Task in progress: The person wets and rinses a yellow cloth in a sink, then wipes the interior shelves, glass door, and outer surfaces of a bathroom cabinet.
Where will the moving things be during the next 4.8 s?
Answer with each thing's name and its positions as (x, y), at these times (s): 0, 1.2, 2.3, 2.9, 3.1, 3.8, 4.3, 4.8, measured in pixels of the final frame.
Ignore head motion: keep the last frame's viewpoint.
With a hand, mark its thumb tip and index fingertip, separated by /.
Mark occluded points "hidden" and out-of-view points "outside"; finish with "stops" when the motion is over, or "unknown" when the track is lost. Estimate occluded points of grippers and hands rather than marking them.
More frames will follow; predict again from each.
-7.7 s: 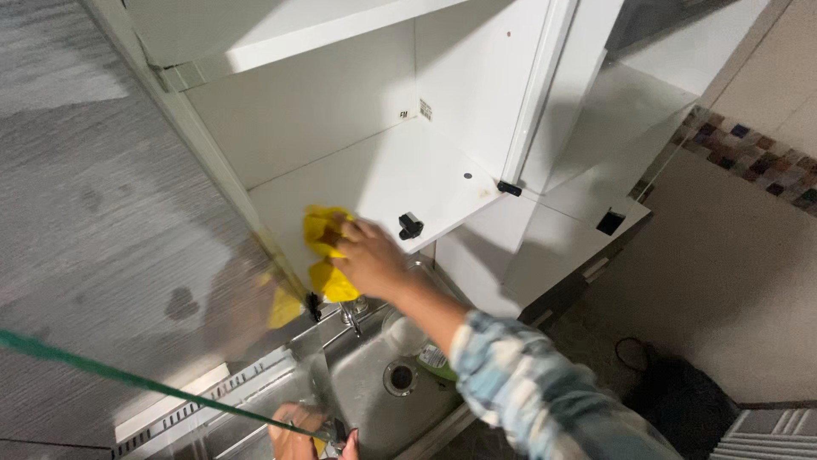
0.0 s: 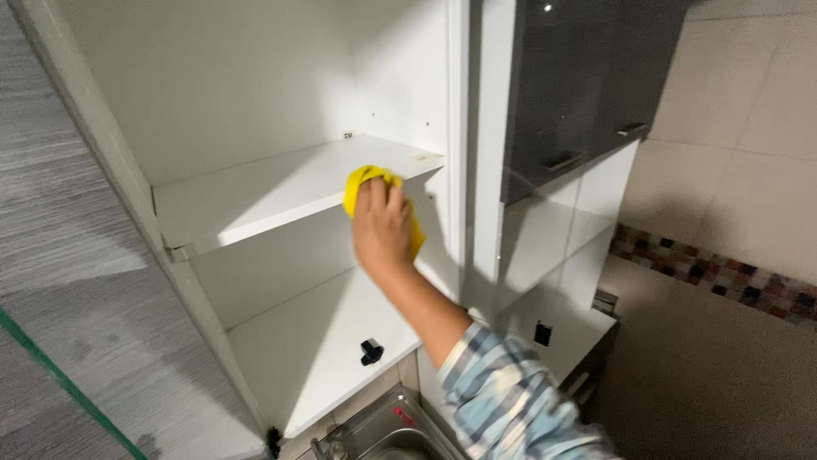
yellow cloth: (380, 204) (381, 403) (556, 342) (415, 374) (397, 364) (364, 349) (359, 376) (406, 419)
glass cabinet door: hidden (260, 207) (243, 233) (248, 250) (250, 251) (257, 245) (261, 274) (261, 274)
glass cabinet door: (526, 147) (526, 147) (535, 174) (419, 198) (404, 209) (400, 231) stops
right hand: (373, 200)/(382, 186) (370, 400)/(373, 398) (544, 333)/(569, 320) (400, 361)/(422, 347) (384, 356)/(406, 346) (360, 367)/(357, 361) (357, 399)/(360, 397) (403, 406)/(396, 395)

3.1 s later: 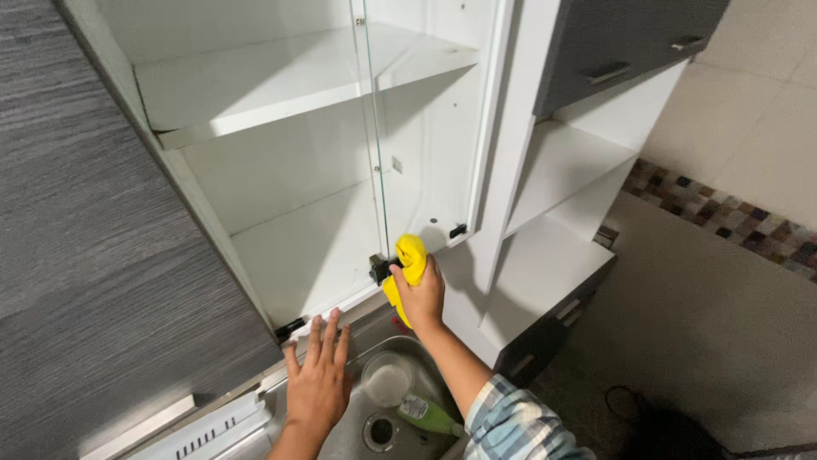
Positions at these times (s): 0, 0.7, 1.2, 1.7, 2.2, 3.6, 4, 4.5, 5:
yellow cloth: (405, 275) (374, 259) (367, 283) (412, 324) (375, 321) (312, 351) (319, 335) (443, 264) (432, 291)
glass cabinet door: (262, 141) (269, 133) (275, 167) stops
glass cabinet door: (430, 109) (425, 133) stops
left hand: (346, 374)/(346, 325) (374, 356)/(376, 308) (363, 386)/(358, 344) (349, 407)/(341, 387) (342, 429)/(333, 416) outside outside/(300, 455) (325, 459)/(314, 445) (356, 442)/(347, 429)
right hand: (393, 267)/(415, 259) (370, 275)/(366, 270) (365, 304)/(368, 302) (410, 313)/(403, 303) (370, 334)/(368, 314) (318, 357)/(317, 344) (339, 354)/(335, 336) (444, 265)/(451, 242) (441, 280)/(434, 269)

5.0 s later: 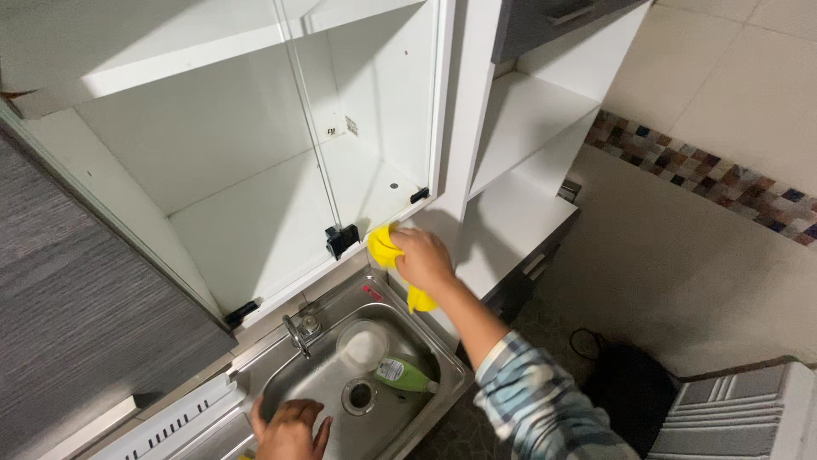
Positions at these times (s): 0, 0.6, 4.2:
yellow cloth: (397, 261) (383, 193) outside
left hand: (329, 417)/(320, 405) (317, 383)/(310, 363) unknown
right hand: (406, 249)/(398, 237) (370, 201)/(364, 186) outside

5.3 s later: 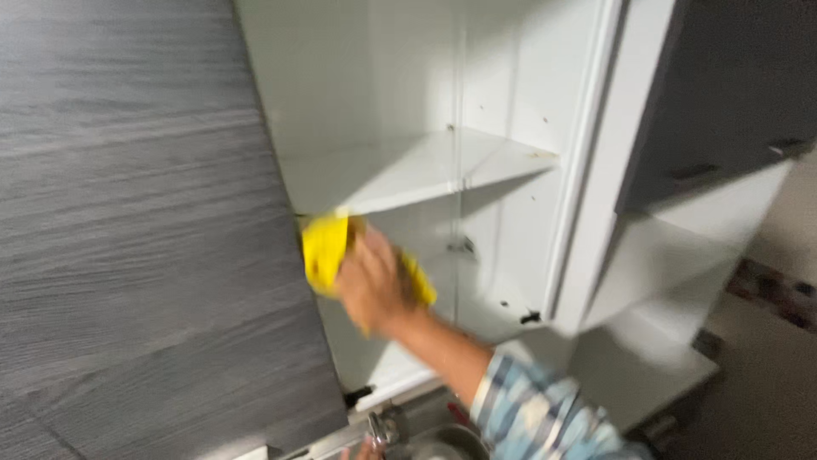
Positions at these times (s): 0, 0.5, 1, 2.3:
yellow cloth: (351, 262) (415, 371) (520, 278) outside
right hand: (339, 266)/(335, 260) (419, 363)/(408, 363) (514, 271)/(526, 265) outside

